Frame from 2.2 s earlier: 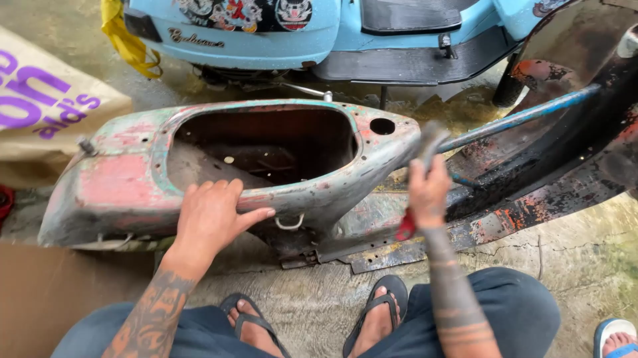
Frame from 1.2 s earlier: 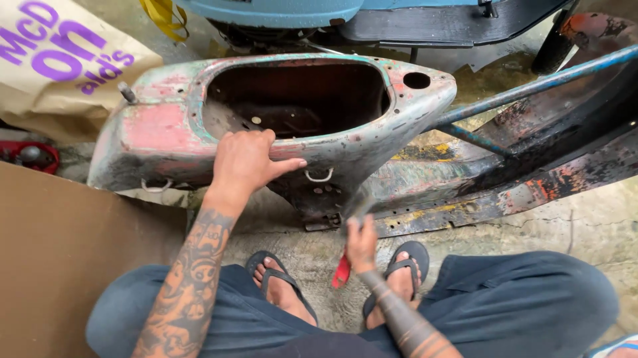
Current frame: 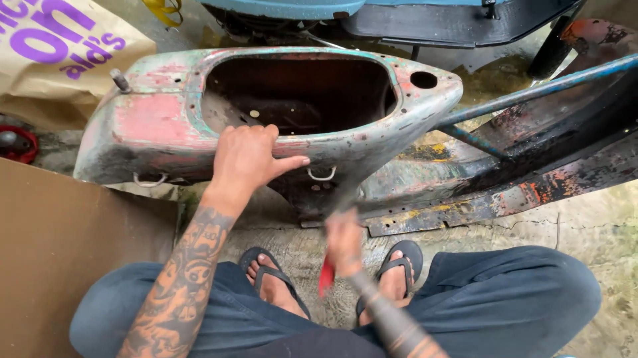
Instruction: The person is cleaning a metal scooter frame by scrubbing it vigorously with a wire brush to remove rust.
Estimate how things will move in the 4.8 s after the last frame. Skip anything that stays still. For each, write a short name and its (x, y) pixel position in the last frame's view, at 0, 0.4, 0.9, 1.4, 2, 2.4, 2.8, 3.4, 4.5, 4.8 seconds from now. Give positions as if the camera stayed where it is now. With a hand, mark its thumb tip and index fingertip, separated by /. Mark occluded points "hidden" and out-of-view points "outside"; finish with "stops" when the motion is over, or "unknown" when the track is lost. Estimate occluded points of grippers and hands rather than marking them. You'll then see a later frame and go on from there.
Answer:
wire brush with red handle: (337, 237) (473, 133) (394, 194) (338, 242) (325, 244) (405, 169) (350, 223) (349, 207) (351, 216) (366, 162)
right hand: (331, 216)/(333, 217) (478, 109)/(500, 98) (391, 185)/(400, 176) (334, 226)/(335, 227) (321, 229)/(327, 232) (407, 149)/(408, 159) (348, 214)/(350, 217) (338, 193)/(344, 195) (342, 207)/(350, 209) (354, 149)/(362, 155)

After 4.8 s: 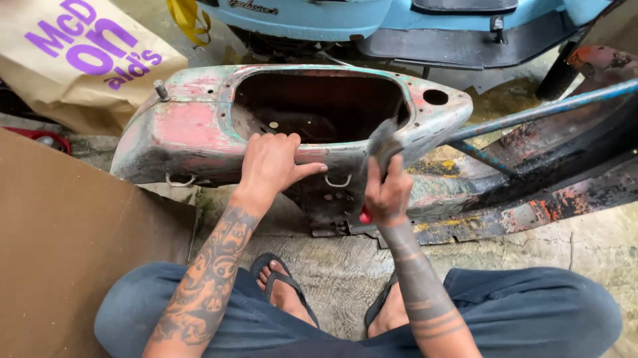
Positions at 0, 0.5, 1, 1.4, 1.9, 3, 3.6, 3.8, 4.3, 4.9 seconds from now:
wire brush with red handle: (377, 169) (373, 162) (379, 165) (372, 235) (529, 132) (479, 106) (495, 112) (473, 128) (464, 134) (476, 129)
right hand: (366, 157)/(373, 162) (359, 152)/(368, 161) (369, 155)/(377, 162) (368, 219)/(373, 223) (523, 119)/(530, 121) (458, 115)/(456, 110) (473, 108)/(472, 105) (455, 125)/(455, 121) (445, 131)/(443, 130) (464, 118)/(457, 119)

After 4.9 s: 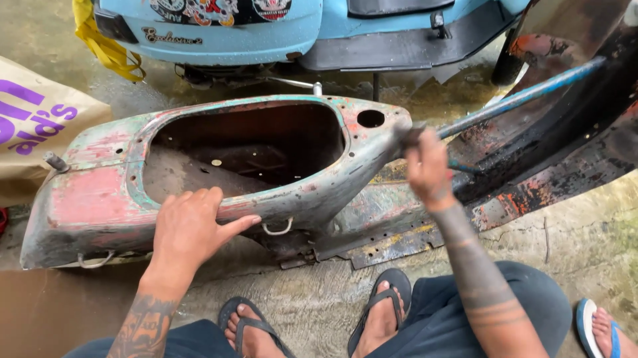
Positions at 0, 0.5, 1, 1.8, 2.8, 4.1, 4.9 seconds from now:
wire brush with red handle: (421, 151) (407, 160) (396, 173) (402, 176) (373, 211) (338, 241) (407, 206)
right hand: (406, 140)/(400, 141) (389, 153)/(388, 148) (379, 163)/(372, 166) (394, 165)/(388, 150) (377, 190)/(377, 192) (341, 219)/(341, 222) (405, 184)/(403, 180)

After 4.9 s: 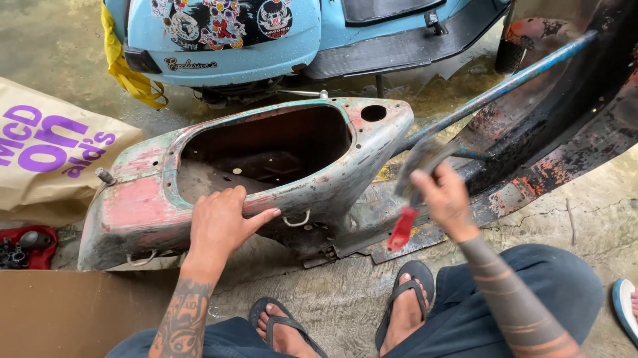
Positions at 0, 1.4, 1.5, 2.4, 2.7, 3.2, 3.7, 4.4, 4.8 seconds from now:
wire brush with red handle: (417, 193) (426, 98) (419, 97) (458, 105) (427, 130) (389, 184) (350, 256) (403, 153) (357, 222)
right hand: (413, 172)/(411, 169) (404, 109)/(400, 106) (390, 126)/(379, 117) (446, 98)/(450, 96) (425, 110)/(430, 115) (395, 164)/(395, 175) (348, 234)/(351, 243) (414, 126)/(418, 144) (360, 196)/(360, 207)

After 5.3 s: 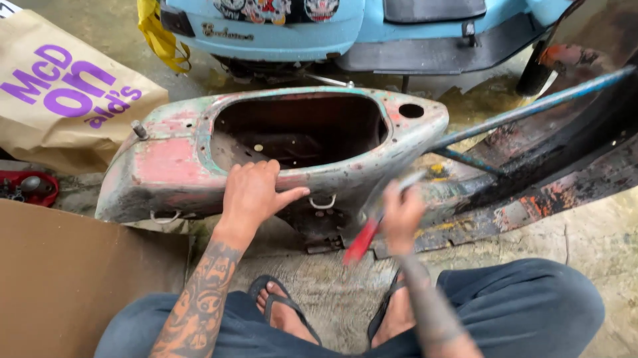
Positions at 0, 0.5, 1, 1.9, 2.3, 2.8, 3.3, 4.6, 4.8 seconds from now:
wire brush with red handle: (382, 212) (382, 207) (388, 202) (359, 228) (347, 237) (346, 232) (350, 218) (345, 239) (350, 224)
right hand: (394, 185)/(391, 199) (385, 183)/(384, 197) (396, 171)/(395, 186) (364, 210)/(365, 215) (347, 221)/(350, 219) (343, 218)/(348, 223) (350, 205)/(354, 210) (342, 223)/(348, 228) (350, 209)/(352, 211)

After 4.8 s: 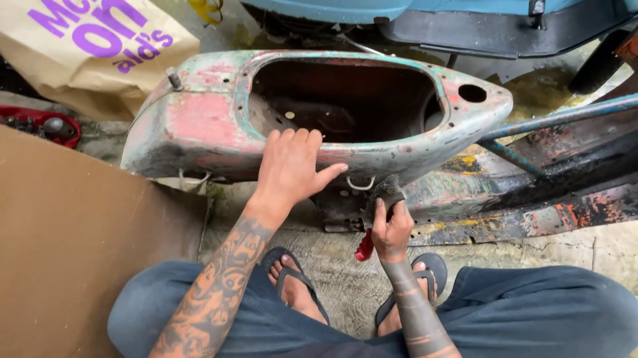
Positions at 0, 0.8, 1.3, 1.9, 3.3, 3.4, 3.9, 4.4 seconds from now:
wire brush with red handle: (377, 218) (376, 211) (380, 211) (377, 207) (459, 209) (460, 206) (477, 176) (436, 192)
right hand: (379, 201)/(381, 204) (378, 198)/(381, 205) (379, 189)/(381, 197) (381, 195)/(379, 200) (475, 193)/(472, 196) (473, 187)/(466, 190) (470, 158)/(475, 164) (429, 178)/(435, 185)

